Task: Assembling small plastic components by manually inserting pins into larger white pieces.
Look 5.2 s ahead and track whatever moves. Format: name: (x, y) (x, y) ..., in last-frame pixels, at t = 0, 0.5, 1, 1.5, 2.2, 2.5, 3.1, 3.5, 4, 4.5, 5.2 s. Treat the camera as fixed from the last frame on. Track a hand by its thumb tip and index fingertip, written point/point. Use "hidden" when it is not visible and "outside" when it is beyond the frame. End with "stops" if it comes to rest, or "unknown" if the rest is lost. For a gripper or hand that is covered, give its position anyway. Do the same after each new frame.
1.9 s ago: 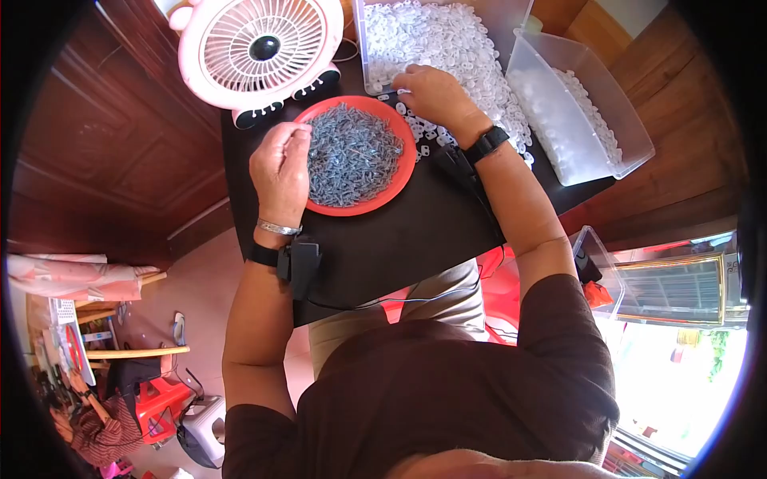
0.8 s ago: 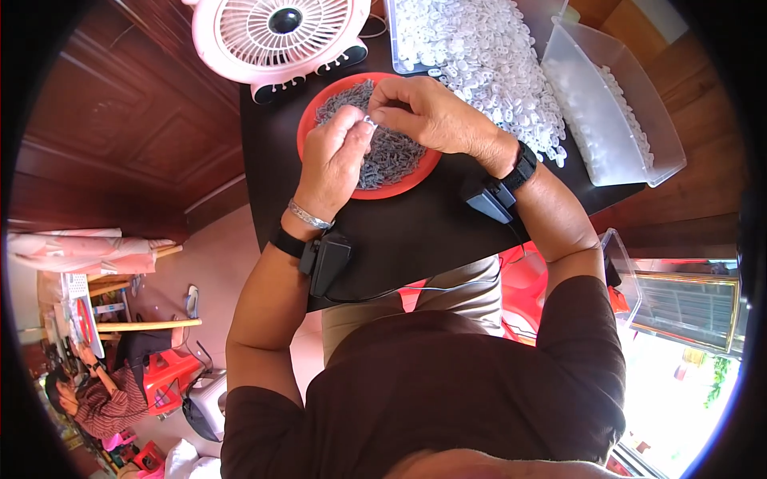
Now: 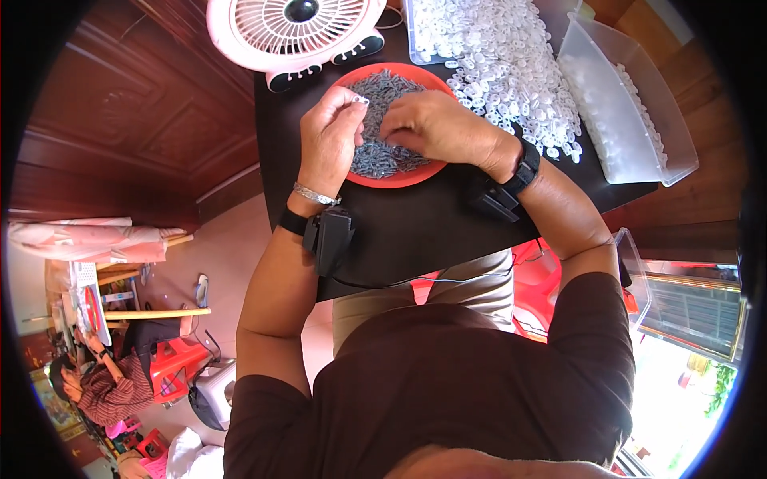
small white plastic base piece: (362, 101) (363, 101) (368, 105) (373, 110) (380, 117) (383, 119) (387, 123) (374, 112) (368, 107) stops
white two-hole plastic cap: hidden hidden hidden hidden hidden hidden hidden hidden hidden (404, 76) (376, 102)
left hand: (363, 103)/(364, 113) (360, 101)/(365, 115) (367, 107)/(368, 117) (372, 111)/(372, 121) (379, 119)/(376, 132) (381, 121)/(378, 133) (387, 126)/(383, 137) (371, 112)/(373, 123) (362, 108)/(368, 120) (368, 108)/(377, 119) (360, 106)/(372, 117)
right hand: (395, 142)/(389, 136) (386, 112)/(397, 118) (397, 104)/(401, 112) (392, 112)/(396, 110) (393, 113)/(395, 112) (395, 114)/(398, 111) (394, 118)/(400, 117) (428, 60)/(432, 58) (447, 81)/(448, 74) (410, 75)/(398, 66) (383, 107)/(372, 99)

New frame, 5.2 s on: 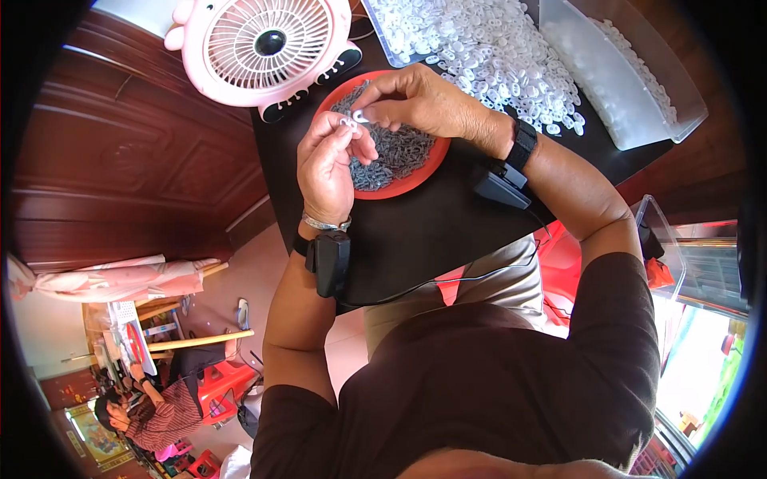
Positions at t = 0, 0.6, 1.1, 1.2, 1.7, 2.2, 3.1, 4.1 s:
small white plastic base piece: (348, 122) (357, 124) (359, 127) (360, 126) (354, 122) (360, 128) (361, 137) (361, 136)
white two-hole plastic cap: (361, 116) (362, 109) (361, 114) (360, 114) (354, 119) (360, 126) (362, 135) (362, 133)
left hand: (342, 125)/(357, 132) (355, 126)/(360, 137) (358, 130)/(363, 141) (358, 129)/(363, 140) (351, 127)/(362, 133) (347, 123)/(362, 132) (347, 128)/(357, 152) (342, 128)/(362, 144)
right hand: (367, 120)/(357, 113) (368, 104)/(359, 102) (367, 110)/(364, 109) (367, 112)/(362, 109) (366, 139)/(354, 120) (364, 153)/(352, 127) (364, 152)/(358, 132) (362, 148)/(362, 131)

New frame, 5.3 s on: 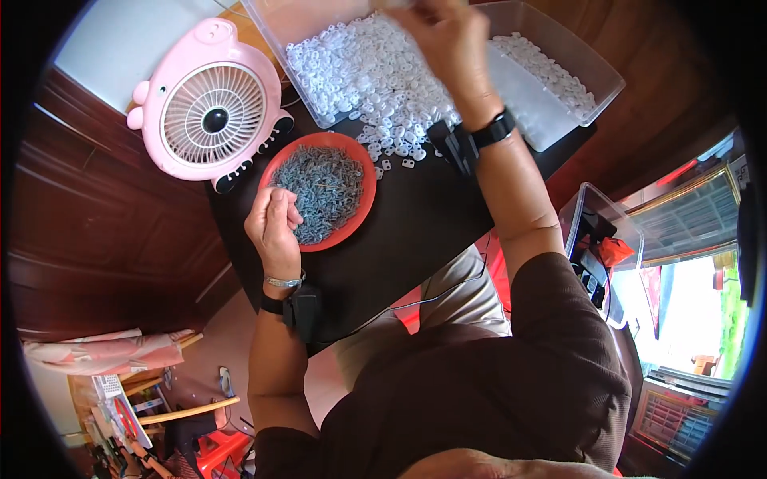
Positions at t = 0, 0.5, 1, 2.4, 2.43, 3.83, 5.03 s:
small white plastic base piece: hidden hidden hidden (299, 180) (298, 180) (277, 178) (302, 181)
left hand: (278, 189)/(292, 199) (280, 181)/(294, 191) (271, 181)/(284, 186) (296, 181)/(306, 189) (296, 182)/(306, 189) (273, 181)/(284, 183) (301, 183)/(309, 194)
right hand: (402, 5)/(400, 1) (376, 117)/(371, 109) (372, 121)/(373, 116) (346, 205)/(338, 195) (345, 204)/(338, 194) (336, 205)/(327, 197) (314, 170)/(313, 168)

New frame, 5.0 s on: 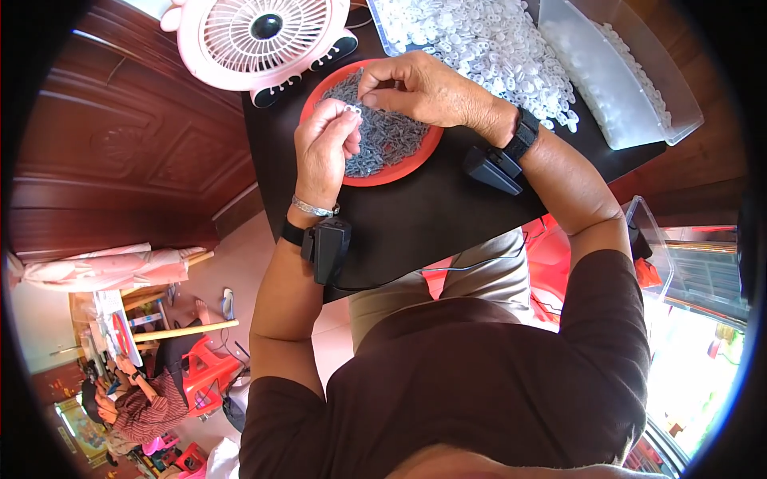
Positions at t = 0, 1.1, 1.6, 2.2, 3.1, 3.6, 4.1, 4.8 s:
left hand: (352, 112)/(358, 125) (361, 119)/(367, 124) (348, 116)/(362, 118) (350, 116)/(362, 121) (334, 110)/(348, 117) (345, 114)/(358, 123) (349, 113)/(361, 117) (351, 111)/(360, 120)
right hand: (369, 100)/(368, 97) (371, 111)/(372, 107) (369, 111)/(369, 107) (369, 95)/(375, 97) (363, 113)/(363, 108) (364, 102)/(371, 100) (363, 110)/(364, 103) (360, 89)/(373, 90)

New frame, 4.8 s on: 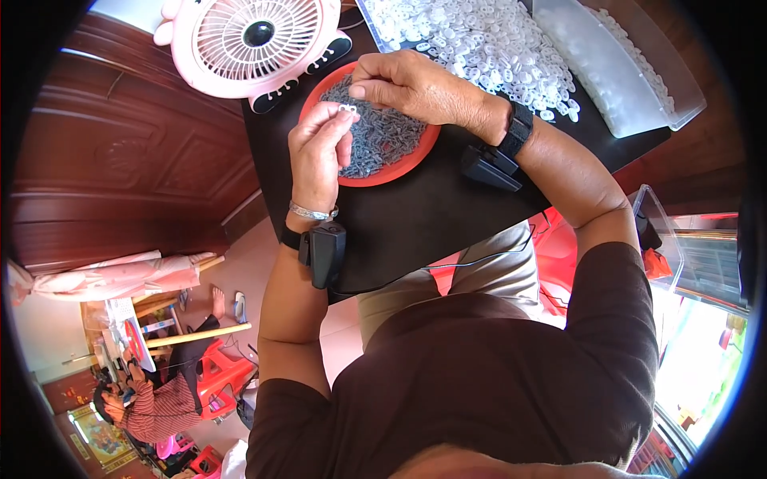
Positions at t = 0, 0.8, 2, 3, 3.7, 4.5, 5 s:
small white plastic base piece: (348, 109) (353, 115) (357, 118) (350, 116) (335, 110) (323, 109) (327, 109)
small grey pin: (349, 95) (351, 107) (352, 114) hidden hidden hidden hidden
left hand: (346, 112)/(356, 121) (351, 117)/(356, 128) (356, 120)/(359, 137) (348, 117)/(355, 130) (330, 111)/(341, 122) (322, 109)/(330, 123) (325, 110)/(337, 120)
right hand: (353, 90)/(367, 91) (355, 102)/(359, 103) (353, 110)/(362, 104) (364, 93)/(366, 88) (419, 57)/(416, 51) (444, 50)/(446, 47) (377, 83)/(365, 75)

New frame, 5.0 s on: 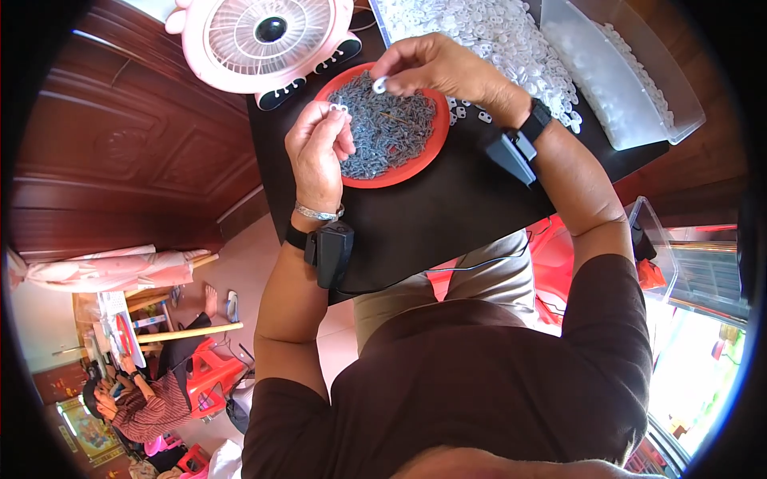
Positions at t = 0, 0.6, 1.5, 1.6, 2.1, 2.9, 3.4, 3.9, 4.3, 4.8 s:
small white plastic base piece: (338, 108) (344, 109) (356, 115) (357, 115) (359, 116) (355, 110) (360, 112) stops
white two-hole plastic cap: (380, 85) (362, 106) (361, 98) (363, 100) (361, 101) (356, 106) (360, 109) stops
right hand: (388, 85)/(377, 77) (370, 101)/(364, 98) (369, 95)/(362, 90) (370, 94)/(362, 90) (369, 95)/(361, 93) (364, 125)/(352, 104) (366, 139)/(353, 111) (364, 135)/(354, 116) (362, 137)/(353, 119) (362, 134)/(360, 111)

